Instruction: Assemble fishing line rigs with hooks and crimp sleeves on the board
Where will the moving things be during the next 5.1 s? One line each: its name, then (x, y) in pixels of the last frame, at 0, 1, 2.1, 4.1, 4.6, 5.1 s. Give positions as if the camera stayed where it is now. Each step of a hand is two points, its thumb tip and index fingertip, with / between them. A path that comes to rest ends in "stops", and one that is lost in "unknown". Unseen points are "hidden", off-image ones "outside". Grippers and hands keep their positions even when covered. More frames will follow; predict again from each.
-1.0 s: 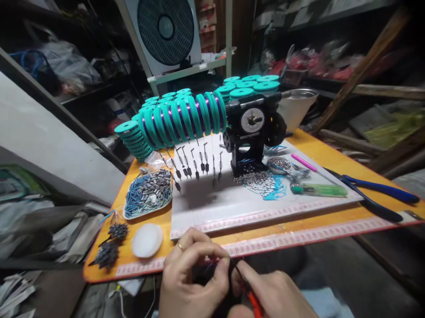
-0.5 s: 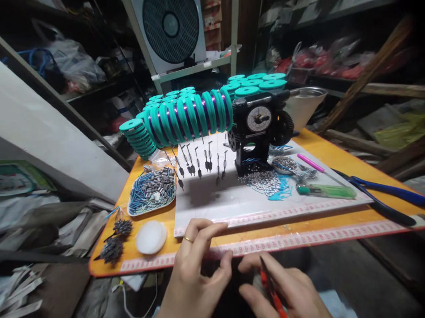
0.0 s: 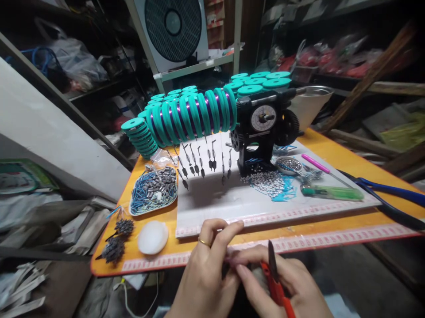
red-handled scissors: (276, 284) (269, 267) (250, 270) hidden hidden (272, 295)
thin pink line strands: (230, 257) (242, 241) (231, 230) (204, 264) (208, 288) (227, 267)
left hand: (224, 258)/(242, 224) (233, 234)/(240, 239) (221, 228)/(228, 230) (230, 257)/(238, 259) (229, 260)/(239, 265) (235, 253)/(246, 235)
right hand: (242, 265)/(234, 266) (266, 253)/(247, 234) (269, 262)/(241, 228) unknown

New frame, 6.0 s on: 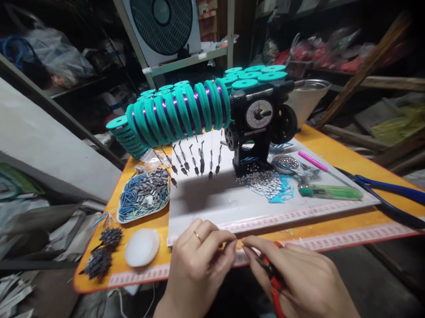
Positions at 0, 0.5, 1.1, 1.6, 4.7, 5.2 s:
red-handled scissors: (273, 278) (266, 281) (256, 277) (256, 277) (276, 309) (270, 278)
thin pink line strands: (238, 242) (234, 234) (226, 233) (225, 234) (231, 264) (239, 246)
left hand: (228, 239)/(235, 242) (226, 232)/(234, 233) (218, 234)/(226, 232) (212, 236)/(219, 236) (221, 261)/(236, 242) (230, 246)/(238, 245)
right hand: (266, 259)/(244, 242) (259, 270)/(241, 245) (271, 267)/(241, 229) (274, 269)/(242, 230) (251, 276)/(234, 263) (261, 256)/(242, 240)

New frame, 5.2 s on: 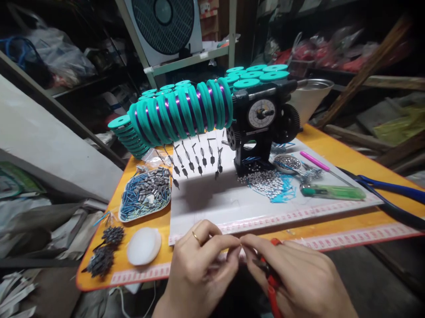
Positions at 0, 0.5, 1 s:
red-handled scissors: (272, 277) (278, 282) (260, 277)
thin pink line strands: (240, 246) (232, 233) (234, 230)
left hand: (231, 245)/(240, 245) (226, 234)/(233, 235) (226, 232)/(234, 234)
right hand: (263, 255)/(243, 239) (266, 265)/(249, 242) (269, 268)/(243, 232)

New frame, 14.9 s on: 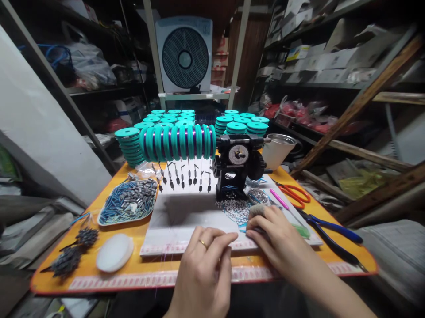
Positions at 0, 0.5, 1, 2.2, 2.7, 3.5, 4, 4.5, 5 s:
small blue sleeve: hidden hidden hidden (216, 292) (232, 298) (258, 308) (246, 301) (241, 300) (241, 301)
left hand: (223, 250)/(239, 236) (234, 229)/(242, 224) (227, 231)/(233, 238) (224, 237)/(228, 255) outside (236, 307)/(246, 312) (228, 297)/(237, 311) stops
right hand: (250, 228)/(250, 233) (252, 225)/(247, 228) (251, 235)/(244, 226) (220, 277)/(219, 288) unknown

